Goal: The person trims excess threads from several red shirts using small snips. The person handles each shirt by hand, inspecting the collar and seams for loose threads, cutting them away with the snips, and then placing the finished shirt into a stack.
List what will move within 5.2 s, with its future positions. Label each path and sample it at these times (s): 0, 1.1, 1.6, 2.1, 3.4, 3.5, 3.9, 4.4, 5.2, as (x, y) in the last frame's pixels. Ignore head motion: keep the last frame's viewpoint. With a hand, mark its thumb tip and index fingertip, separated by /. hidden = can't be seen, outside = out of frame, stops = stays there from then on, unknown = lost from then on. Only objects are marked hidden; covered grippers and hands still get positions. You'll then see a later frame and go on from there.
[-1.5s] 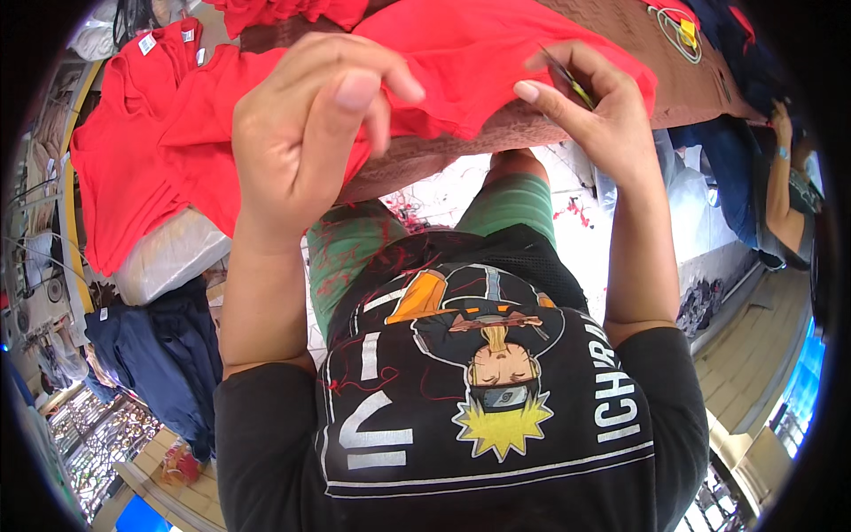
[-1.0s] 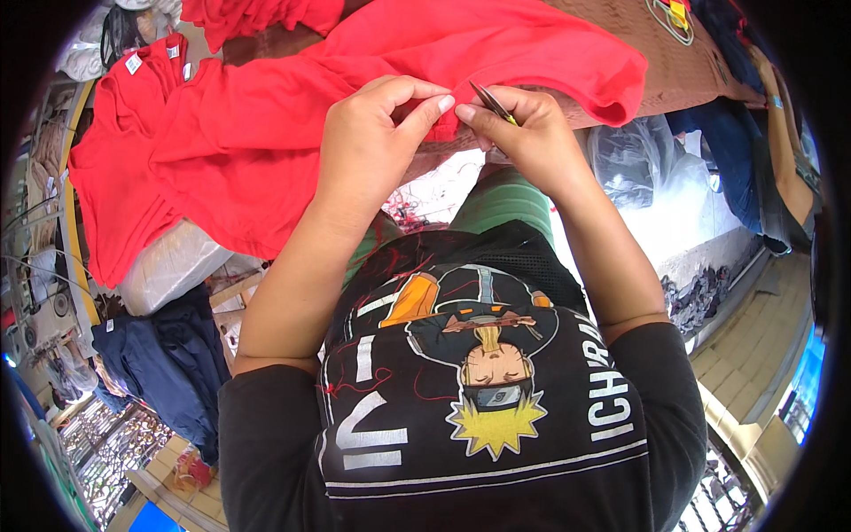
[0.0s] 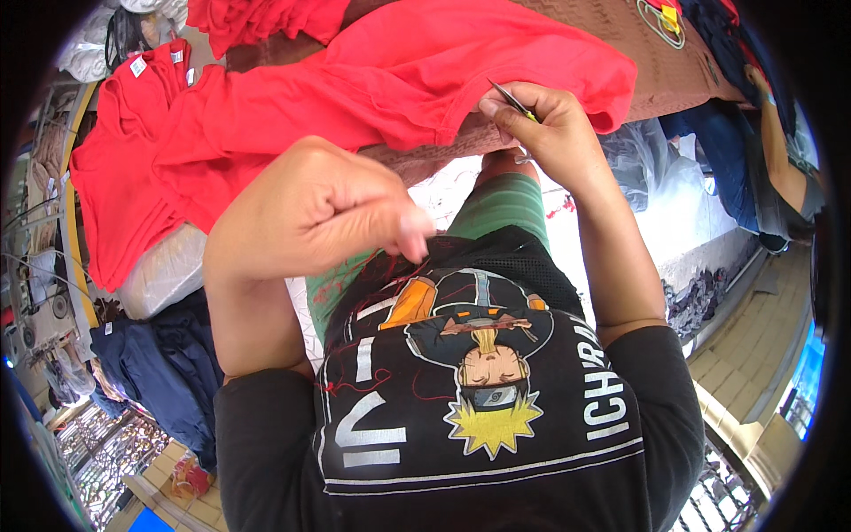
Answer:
red shirt: (372, 86) (333, 69) (342, 64) (382, 47) (329, 79) (327, 84) (308, 103) (296, 93) (276, 39)
yellow-handled thread snips: (515, 102) (462, 92) (460, 95) hidden (590, 16) stops
left hand: (424, 224)/(403, 233) (416, 105)/(411, 81) (421, 107)/(413, 82) unknown
right hand: (484, 108)/(480, 103) (449, 111)/(453, 81) (448, 111)/(452, 82) (657, 37)/(664, 29) (579, 44)/(594, 41) (538, 77)/(561, 73) (539, 73)/(547, 67) (591, 23)/(577, 12) outside

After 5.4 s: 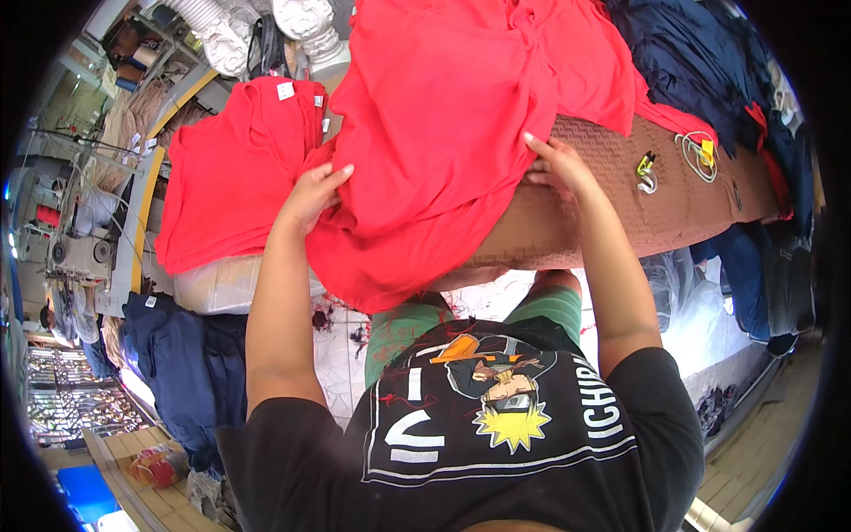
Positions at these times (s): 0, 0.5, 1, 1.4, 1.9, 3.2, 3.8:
red shirt: (425, 153) (329, 121) (237, 81) (232, 172) stops
red shirt: (592, 64) (592, 64) (592, 64) (592, 64) (592, 64) (522, 63) (581, 52)
right hand: (528, 134)/(523, 142) outside unknown

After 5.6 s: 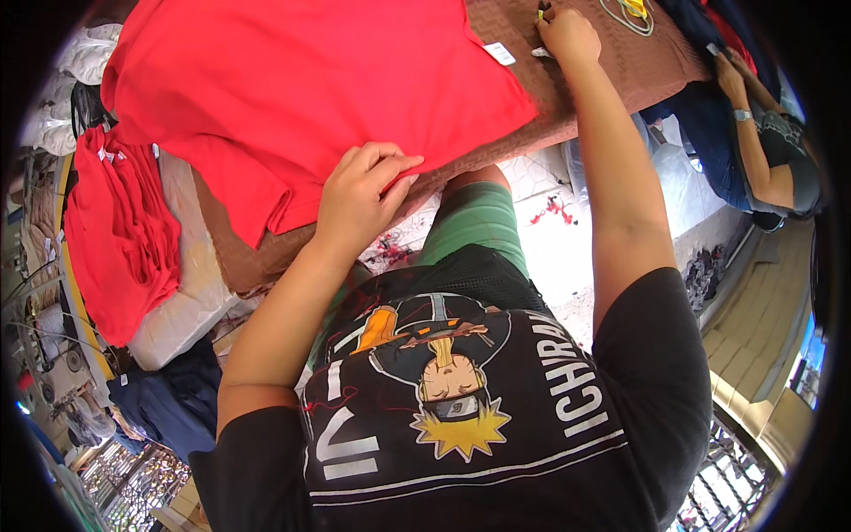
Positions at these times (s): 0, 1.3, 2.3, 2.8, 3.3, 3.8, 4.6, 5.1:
red shirt: (319, 93) (282, 132) (280, 134) (276, 138) (272, 139) (276, 140) (265, 144) (268, 148)
yellow-handled thread snips: (543, 16) (475, 160) (437, 135) (437, 118) (456, 134) (448, 133) (456, 127) (428, 131)
left hand: (408, 180)/(411, 160) (402, 149)/(402, 129) (402, 140)/(401, 129) (414, 138)/(409, 127) (409, 128)/(407, 124) (412, 122)/(411, 116) (391, 148)/(373, 127) (388, 125)/(386, 118)
right hand: (539, 17)/(555, 17) (480, 164)/(473, 142) (426, 141)/(437, 128) (433, 120)/(435, 98) (451, 140)/(437, 124) (446, 140)/(434, 124) (447, 133)/(437, 110) (424, 133)/(415, 123)

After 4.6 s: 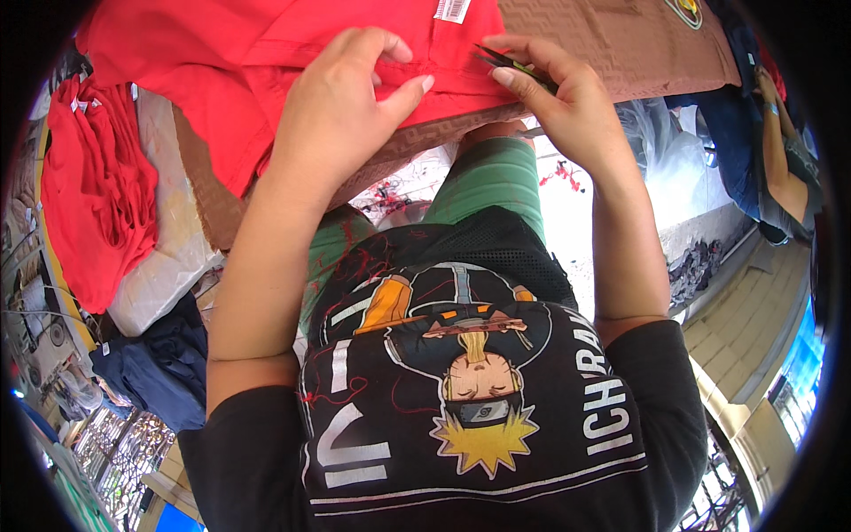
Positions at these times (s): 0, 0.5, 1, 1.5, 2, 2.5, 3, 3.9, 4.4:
red shirt: (266, 56) (273, 62) (272, 64) (255, 49) (278, 25) (335, 52) (317, 46) (297, 49) (300, 54)
yellow-handled thread snips: (519, 68) (480, 67) (466, 68) (467, 61) (547, 83) (579, 73) (562, 82) (511, 81) (501, 76)
left hand: (424, 82)/(404, 54) (421, 55)/(417, 49) (422, 42)/(415, 46) (438, 57)/(427, 74) (371, 56)/(390, 31) outside (479, 57)/(484, 43) (475, 29)/(475, 28) (480, 25)/(476, 23)
right hand: (496, 75)/(484, 47) (465, 71)/(453, 58) (458, 77)/(450, 58) (468, 69)/(460, 48) (523, 75)/(521, 61) (545, 68)/(541, 75) (528, 78)/(530, 77) (500, 83)/(501, 65) (491, 81)/(492, 60)

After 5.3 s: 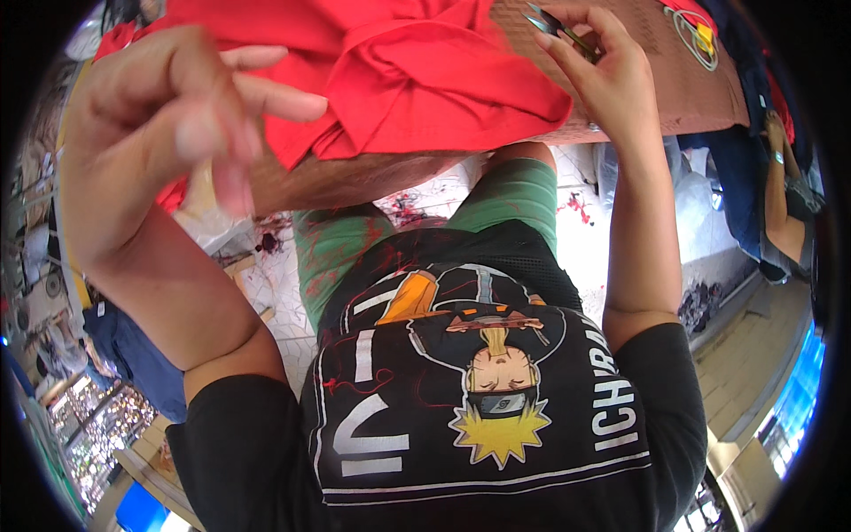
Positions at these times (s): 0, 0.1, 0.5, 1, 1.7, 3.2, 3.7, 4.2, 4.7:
red shirt: (386, 73) (386, 73) (374, 63) (390, 68) (450, 53) (407, 48) (405, 52) (400, 59) (395, 62)
yellow-handled thread snips: (564, 35) (533, 16) (517, 39) (550, 45) hidden (368, 78) (345, 105) (341, 115) (338, 120)
left hand: (239, 93)/(270, 105) (264, 75)/(279, 83) (401, 131)/(403, 112) (328, 193)/(329, 160) (271, 196)/(245, 156) (238, 198)/(248, 201) (315, 153)/(305, 133) (307, 155)/(306, 140) (291, 137)/(296, 139)
right hand: (544, 39)/(551, 21) (502, 29)/(511, 8) (495, 46)/(505, 32) (522, 47)/(530, 37) (688, 84)/(695, 80) (354, 90)/(349, 74) (337, 113)/(331, 103) (336, 125)/(329, 111) (335, 130)/(323, 117)

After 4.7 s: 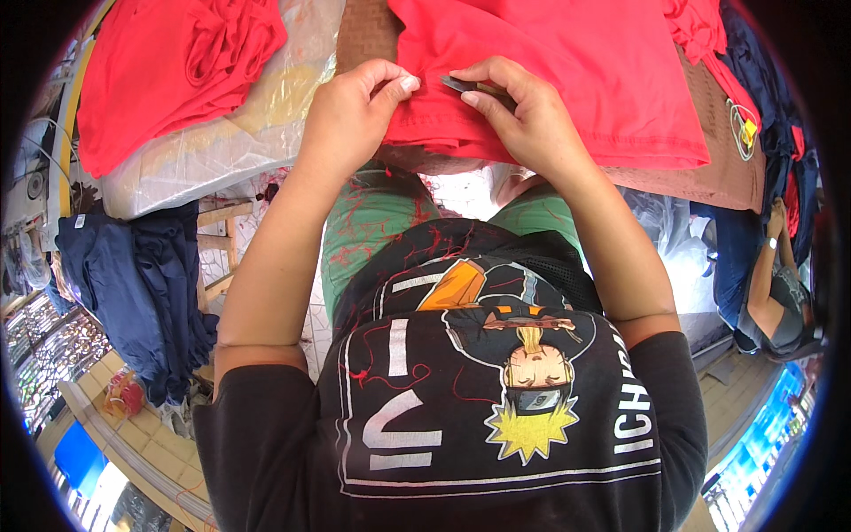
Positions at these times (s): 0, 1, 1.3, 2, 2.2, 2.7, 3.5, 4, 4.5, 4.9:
red shirt: (558, 66) (563, 71) (563, 71) (546, 74) (547, 73) (584, 87) (552, 69) (540, 58) (529, 64) (543, 69)
yellow-handled thread snips: (473, 88) (466, 67) (503, 126) (657, 91) (642, 139) (664, 123) (694, 100) (576, 56) (560, 57) (602, 76)
left hand: (407, 82)/(403, 86) (356, 151)/(354, 153) (254, 196)/(254, 170) (363, 109)/(372, 81) (340, 208)/(343, 184) (471, 162)/(477, 128) (390, 48)/(402, 49) (435, 57)/(441, 39) (436, 58)/(433, 50) (490, 155)/(488, 140)
right hand: (466, 95)/(457, 77) (467, 80)/(459, 58) (499, 125)/(488, 92) (659, 100)/(649, 70) (644, 153)/(631, 129) (681, 443)/(665, 466) (655, 87)/(648, 86) (563, 47)/(563, 33) (538, 50)/(540, 45) (580, 73)/(588, 60)

